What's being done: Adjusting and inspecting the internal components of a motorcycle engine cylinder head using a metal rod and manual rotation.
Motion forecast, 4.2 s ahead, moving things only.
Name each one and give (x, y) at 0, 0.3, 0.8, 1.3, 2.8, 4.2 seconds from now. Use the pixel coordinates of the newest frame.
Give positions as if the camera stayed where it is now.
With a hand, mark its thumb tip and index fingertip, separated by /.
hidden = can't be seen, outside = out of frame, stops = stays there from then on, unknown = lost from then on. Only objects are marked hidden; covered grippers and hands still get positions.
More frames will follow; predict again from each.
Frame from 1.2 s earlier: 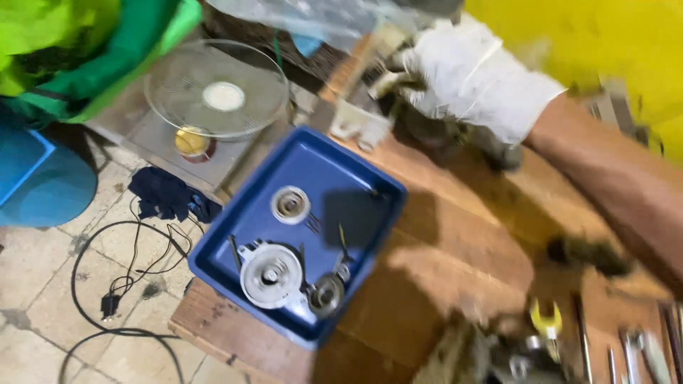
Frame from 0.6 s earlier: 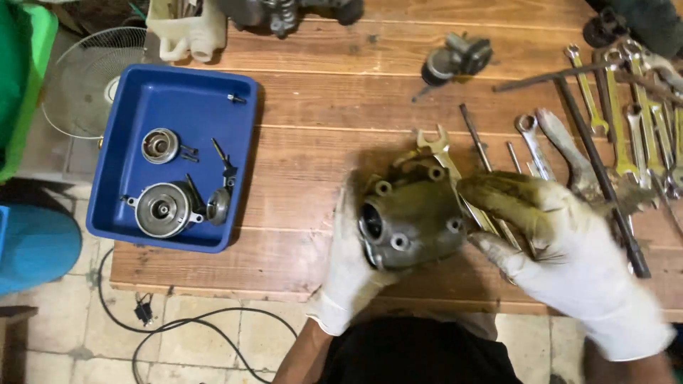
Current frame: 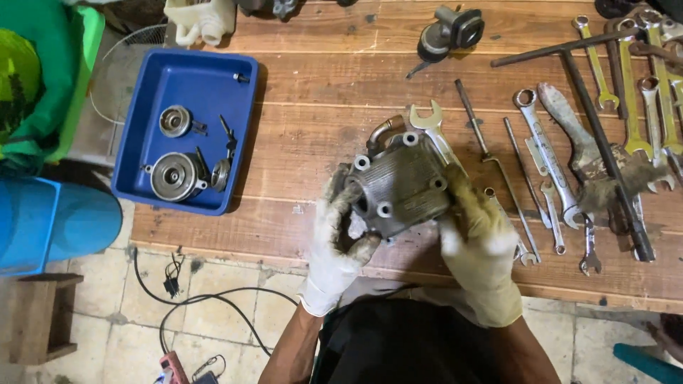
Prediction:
gray metal engine cylinder head: (398, 186) (412, 191) (413, 191) (405, 187) (411, 183) (396, 173)
left hand: (381, 237)/(354, 186) (368, 230)/(368, 211) (385, 211)/(387, 199) (388, 233)/(386, 217) (392, 219)/(391, 214) (368, 192)/(364, 191)
right hand: (445, 209)/(451, 184) (460, 187)/(460, 167) (459, 191)/(459, 169) (453, 174)/(442, 146) unknown

